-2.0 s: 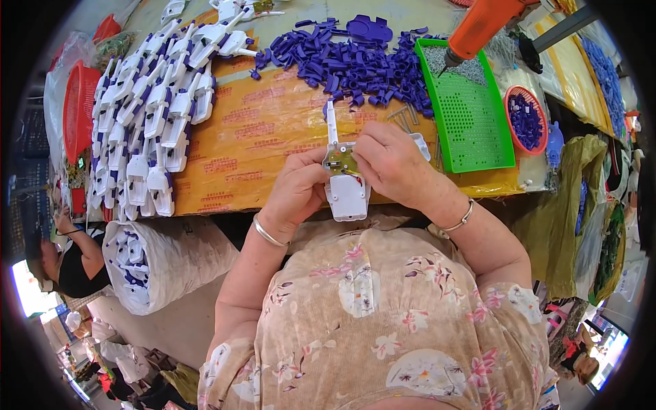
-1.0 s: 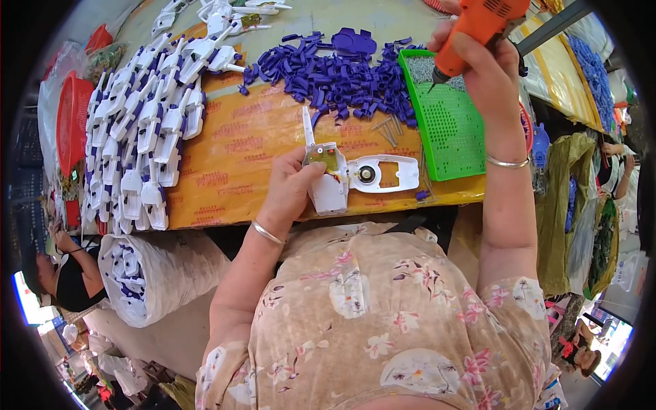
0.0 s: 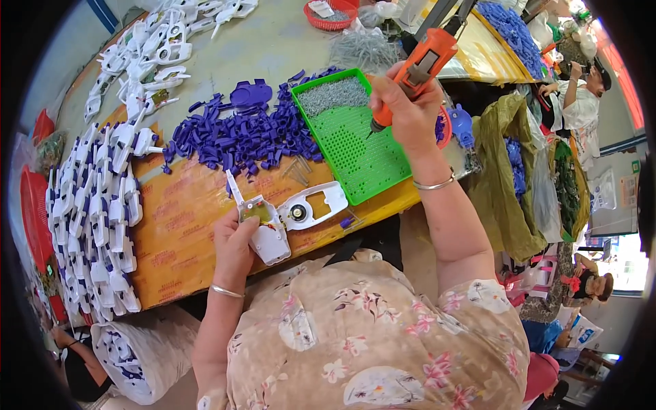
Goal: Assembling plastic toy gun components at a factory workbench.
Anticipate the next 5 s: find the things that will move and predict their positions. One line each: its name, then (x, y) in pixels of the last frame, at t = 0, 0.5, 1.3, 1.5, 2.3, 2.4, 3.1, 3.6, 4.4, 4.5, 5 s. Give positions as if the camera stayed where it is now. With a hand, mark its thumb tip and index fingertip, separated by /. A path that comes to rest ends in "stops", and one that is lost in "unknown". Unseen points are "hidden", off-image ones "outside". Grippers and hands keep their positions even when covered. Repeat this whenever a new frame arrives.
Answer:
orange electric screwdriver: (417, 74) (407, 72) (401, 75) (405, 72) (302, 156) (300, 157) (306, 153) (315, 143) (302, 133) (301, 132) (311, 129)
right hand: (374, 85)/(383, 80) (368, 77)/(380, 81) (365, 81)/(372, 79) (367, 80)/(373, 77) (241, 235)/(256, 178) (241, 236)/(256, 177) (240, 221)/(256, 179) (256, 219)/(271, 168) (236, 204)/(254, 154) (233, 206)/(250, 155) (237, 200)/(255, 148)

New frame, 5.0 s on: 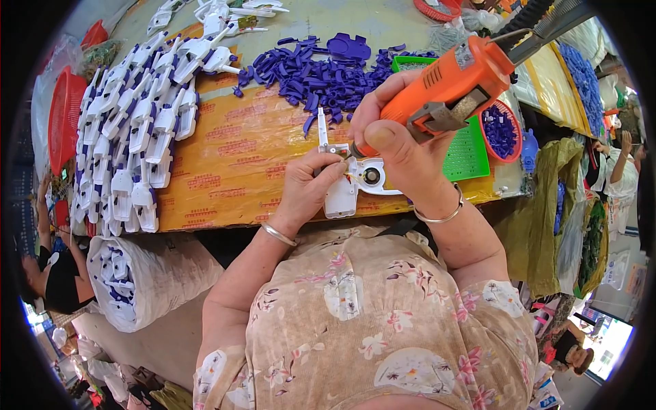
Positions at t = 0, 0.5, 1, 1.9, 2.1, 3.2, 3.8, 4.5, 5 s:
white toy housing with circuit board: (339, 186) (340, 186) (340, 182) (340, 182) (340, 183) (329, 178) (322, 181) (321, 187) (325, 190)
orange electric screwdriver: (441, 95) (441, 99) (442, 102) (420, 100) (416, 98) (456, 19) stops
left hand: (344, 168)/(346, 164) (345, 169)/(347, 166) (339, 179)/(345, 160) (343, 174)/(342, 144) (343, 176)/(342, 144) (324, 181)/(300, 117) (312, 189)/(310, 135) (313, 187)/(313, 152) (319, 191)/(322, 156)
right hand: (367, 128)/(386, 89) (367, 138)/(385, 95) (372, 138)/(387, 103) (342, 139)/(367, 105) (337, 137)/(360, 109) (360, 159)/(359, 147) (351, 172)/(349, 158) (357, 181)/(347, 156) (348, 169)/(344, 146)

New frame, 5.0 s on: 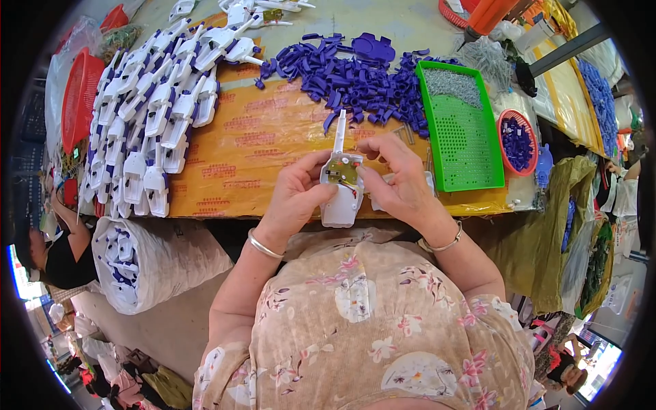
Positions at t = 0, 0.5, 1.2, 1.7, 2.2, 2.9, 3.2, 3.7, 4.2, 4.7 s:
white toy housing with circuit board: (341, 189) (339, 185) (343, 193) (344, 192) (344, 192) (343, 193) (344, 194) (343, 195) (337, 204) (282, 183)
left hand: (335, 190)/(341, 155) (335, 176)/(329, 156) (330, 178)/(330, 162) (329, 177)/(332, 161) (330, 176)/(331, 160) (331, 169)/(330, 153) (332, 171)/(330, 157) (333, 170)/(332, 159) (326, 167)/(329, 163) (259, 141)/(267, 137)
right hand: (366, 169)/(364, 146) (353, 176)/(352, 160) (358, 179)/(355, 166) (357, 178)/(356, 165) (357, 178)/(355, 166) (354, 178)/(350, 163) (354, 179)/(352, 164) (353, 179)/(352, 166) (349, 185)/(345, 172) (450, 170)/(452, 160)

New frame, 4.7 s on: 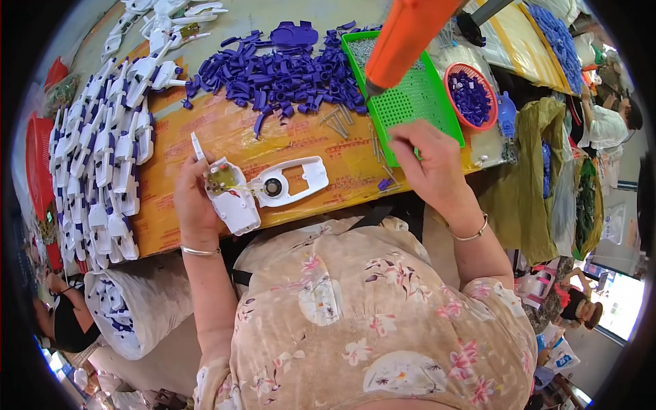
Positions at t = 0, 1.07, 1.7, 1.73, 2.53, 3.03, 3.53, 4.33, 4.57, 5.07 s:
white toy housing with circuit board: (232, 197) (249, 204) (260, 198) (263, 199) (285, 197) (292, 198) stops
orange electric screwdriver: (408, 33) (408, 33) (408, 33) (408, 33) (408, 33) (408, 33) (408, 33) (408, 33) (408, 33) (435, 14)
thin metal spring: hidden hidden (378, 153) (374, 153) (295, 146) (270, 156) (271, 155) hidden hidden hidden
small purple plastic piece: (384, 184) (344, 156) hidden hidden hidden hidden hidden hidden hidden hidden
left hand: (199, 161)/(206, 154) (219, 166)/(230, 164) (235, 160)/(244, 161) (236, 161)/(246, 161) (258, 154)/(274, 155) (268, 156)/(279, 152) (268, 157)/(281, 152) (271, 153)/(288, 154) (272, 156)/(289, 158) (274, 153)/(291, 160)
right hand: (397, 143)/(397, 132) (368, 182)/(361, 163) (390, 165)/(388, 152) (386, 164)/(383, 151) (296, 139)/(287, 135) (271, 144)/(265, 140) (267, 139)/(263, 137) (281, 128)/(277, 108) (438, 9)/outside (443, 19)/outside

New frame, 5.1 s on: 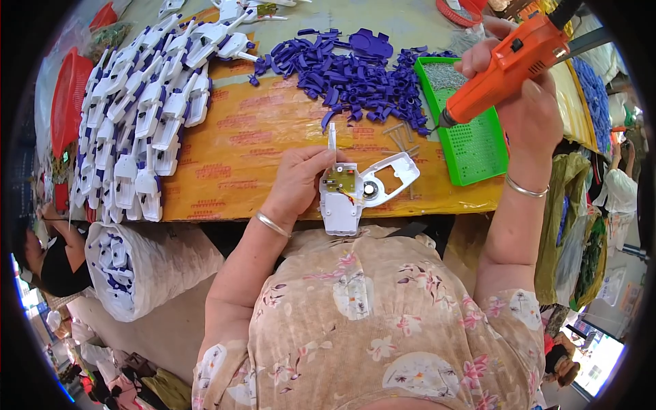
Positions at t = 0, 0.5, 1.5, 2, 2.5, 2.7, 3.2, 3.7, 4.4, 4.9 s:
white toy cover with speaker: (387, 180) (387, 180) (387, 180) (387, 180) (387, 180) (387, 180) (387, 180) (387, 180) (387, 180) (375, 190)
orange electric screwdriver: (508, 68) (528, 101) (528, 117) (538, 119) (459, 126) (431, 115) (425, 112) (417, 113) (450, 102) (525, 50)
left hand: (335, 152)/(348, 162) (324, 154)/(337, 162) (322, 153)/(334, 160) (323, 154)/(333, 162) (337, 154)/(347, 158) (337, 154)/(349, 157) (337, 150)/(349, 155) (337, 149)/(349, 154) (334, 150)/(348, 154) (345, 190)/(351, 157)
right hand: (524, 82)/(493, 40) (521, 116)/(520, 85) (520, 103)/(521, 105) (525, 106)/(532, 108) (382, 192)/(396, 112) (358, 176)/(379, 105) (344, 156)/(367, 90) (336, 158)/(369, 105) (402, 147)/(402, 74) (392, 174)/(388, 165)

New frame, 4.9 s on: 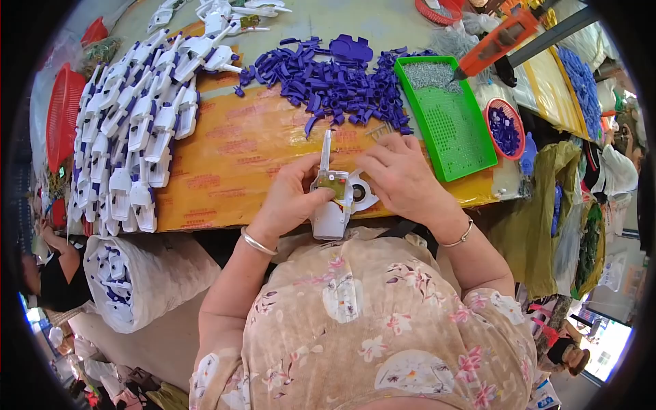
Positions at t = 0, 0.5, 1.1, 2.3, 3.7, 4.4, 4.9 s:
white toy housing with circuit board: (331, 204) (302, 192) (295, 188) (317, 198) (295, 183) (313, 180) (311, 177)
white toy cover with speaker: (362, 192) (338, 166) (339, 176) (339, 176) (348, 164) (343, 165) (323, 171)
small purple plastic button: hidden hidden hidden (330, 162) (292, 143) hidden hidden
left hand: (332, 193)/(337, 161) (296, 178)/(300, 163) (284, 177)/(297, 156) (323, 187)/(328, 164) (299, 182)/(297, 149) (312, 162)/(312, 145) (322, 166)/(318, 148)
right hand: (378, 175)/(372, 166) (357, 172)/(362, 167) (348, 131)/(335, 123) (330, 161)/(328, 162) (357, 154)/(365, 154) (334, 198)/(336, 144) (319, 197)/(326, 142)

